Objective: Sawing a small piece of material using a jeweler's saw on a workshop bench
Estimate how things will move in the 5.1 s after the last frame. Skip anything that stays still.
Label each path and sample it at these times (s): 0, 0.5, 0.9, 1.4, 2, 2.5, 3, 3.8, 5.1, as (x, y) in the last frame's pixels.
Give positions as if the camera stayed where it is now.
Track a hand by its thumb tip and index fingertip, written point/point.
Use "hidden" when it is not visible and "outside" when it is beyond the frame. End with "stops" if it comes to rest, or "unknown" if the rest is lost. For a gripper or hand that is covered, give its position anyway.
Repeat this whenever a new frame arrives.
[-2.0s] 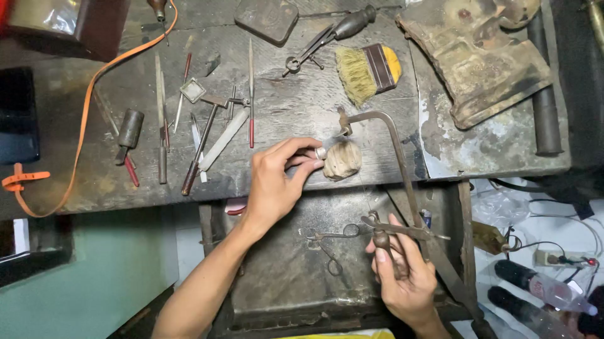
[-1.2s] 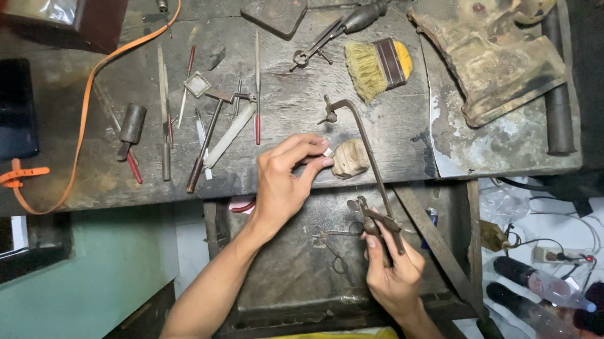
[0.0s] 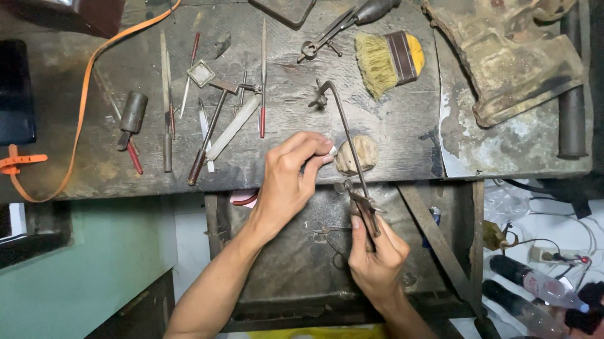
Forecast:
jeweler's saw with wooden handle: (359, 168) (356, 165) (367, 161) (380, 155) (377, 163) (362, 172) (355, 158) stops
right hand: (356, 221)/(357, 208) (356, 218)/(356, 204) (357, 215)/(358, 197) (358, 214)/(358, 193) (361, 220)/(361, 200) (360, 231)/(362, 214) (355, 216)/(355, 197) (356, 223)/(356, 206) (357, 218)/(356, 201)

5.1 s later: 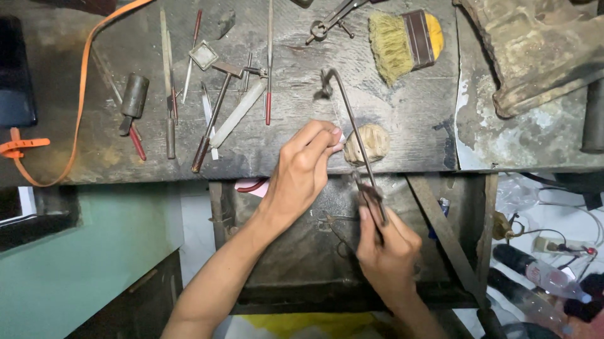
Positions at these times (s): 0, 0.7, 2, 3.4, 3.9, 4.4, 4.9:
jeweler's saw with wooden handle: (362, 153) (359, 144) (374, 160) (366, 168) (355, 163) (356, 160) (354, 157)
right hand: (363, 211)/(363, 193) (361, 203)/(358, 190) (375, 223)/(376, 212) (371, 226)/(370, 219) (364, 227)/(368, 211) (367, 224)/(370, 209) (363, 221)/(362, 216)

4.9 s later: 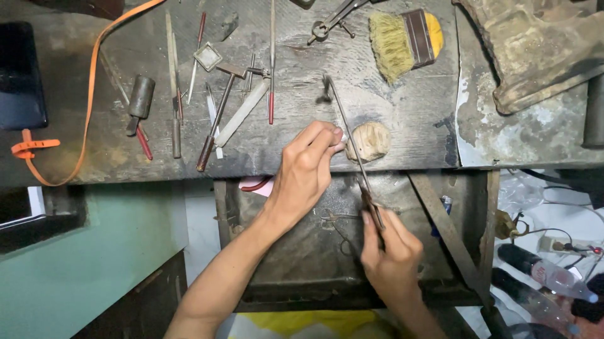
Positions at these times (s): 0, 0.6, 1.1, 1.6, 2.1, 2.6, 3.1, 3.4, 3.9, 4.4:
jeweler's saw with wooden handle: (356, 154) (356, 140) (369, 156) (363, 155) (362, 149) (367, 167) (359, 143) (376, 160) (365, 157) (355, 158)
left hand: (331, 141)/(337, 149) (332, 142)/(333, 152) (337, 140)/(340, 137) (335, 142)/(337, 141) (331, 140)/(337, 144) (326, 139)/(334, 148) (328, 142)/(336, 147) (330, 141)/(336, 145) (335, 141)/(338, 138) (330, 143)/(335, 142)
right hand: (365, 217)/(365, 213) (362, 203)/(362, 190) (372, 219)/(372, 213) (367, 215)/(367, 205) (367, 208)/(367, 193) (376, 229)/(376, 213) (366, 202)/(364, 187) (379, 225)/(382, 209) (371, 218)/(371, 206) (364, 219)/(361, 217)

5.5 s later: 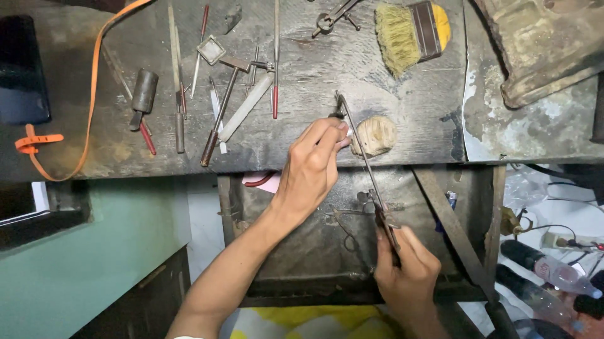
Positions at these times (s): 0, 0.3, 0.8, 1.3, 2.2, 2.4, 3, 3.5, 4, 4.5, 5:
jeweler's saw with wooden handle: (368, 169) (366, 166) (370, 159) (372, 154) (369, 153) (370, 154) (373, 166) (382, 158) (374, 154) (374, 152) (381, 164)
left hand: (331, 137)/(340, 145) (330, 138)/(339, 145) (335, 139)/(341, 143) (342, 138)/(346, 136) (343, 136)/(343, 141) (338, 135)/(345, 137) (336, 136)/(343, 138) (340, 137)/(345, 140) (346, 144)/(344, 146) stops
right hand: (381, 233)/(381, 239) (379, 229)/(378, 240) (377, 223)/(374, 222) (376, 215)/(374, 211) (369, 212)/(371, 208) (371, 209)/(372, 198) (372, 222)/(372, 214) (379, 221)/(380, 208) (371, 215)/(373, 199) (373, 216)/(374, 199) (379, 232)/(381, 214)

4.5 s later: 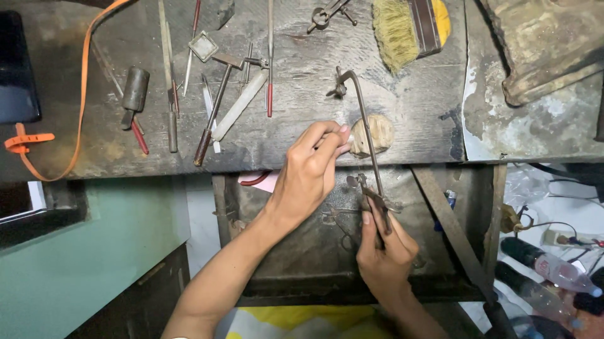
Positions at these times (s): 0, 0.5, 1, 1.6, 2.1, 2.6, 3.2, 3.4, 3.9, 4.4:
jeweler's saw with wooden handle: (372, 151) (379, 163) (377, 163) (377, 165) (373, 149) (375, 162) (379, 165) (374, 169) (375, 154) (381, 168)
right hand: (370, 215)/(371, 198) (376, 233)/(378, 214) (379, 238)/(378, 215) (381, 238)/(380, 217) (373, 218)/(373, 198) (375, 227)/(377, 210) (378, 229)/(379, 211) (372, 229)/(374, 217) (372, 215)/(372, 196) (377, 226)/(381, 208)

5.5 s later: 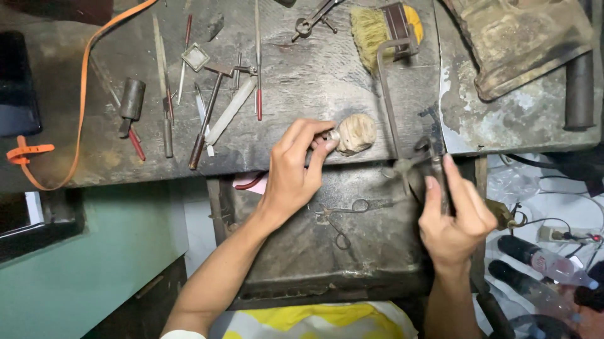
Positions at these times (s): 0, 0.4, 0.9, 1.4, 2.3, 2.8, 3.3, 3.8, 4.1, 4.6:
jeweler's saw with wooden handle: (396, 141) (398, 129) (398, 129) (398, 129) (398, 129) (459, 145) (449, 153) (424, 171) (401, 174) (352, 194)
small silver ring: (332, 136) (324, 135) (326, 140) (327, 141) (325, 139) (324, 141) (306, 135) stops
long white wax stick: (231, 111) (231, 111) (231, 111) (231, 111) (231, 111) (231, 111) (231, 111) (233, 111) (247, 123) (319, 192)
left hand: (330, 139)/(333, 127) (324, 137)/(324, 129) (330, 145)/(322, 146) (329, 148)/(319, 145) (329, 146)/(321, 132) (332, 146)/(325, 134) (308, 144)/(304, 132) (226, 129)/(219, 113) (244, 144)/(244, 129) (305, 202)/(315, 183)
right hand: (432, 178)/(444, 161) (459, 168)/(493, 144) outside (480, 333)/outside (435, 163)/(454, 144) (410, 201)/(446, 167) (407, 214)/(438, 183) (388, 233)/(416, 196) (377, 237)/(400, 205) (354, 246)/(369, 229)

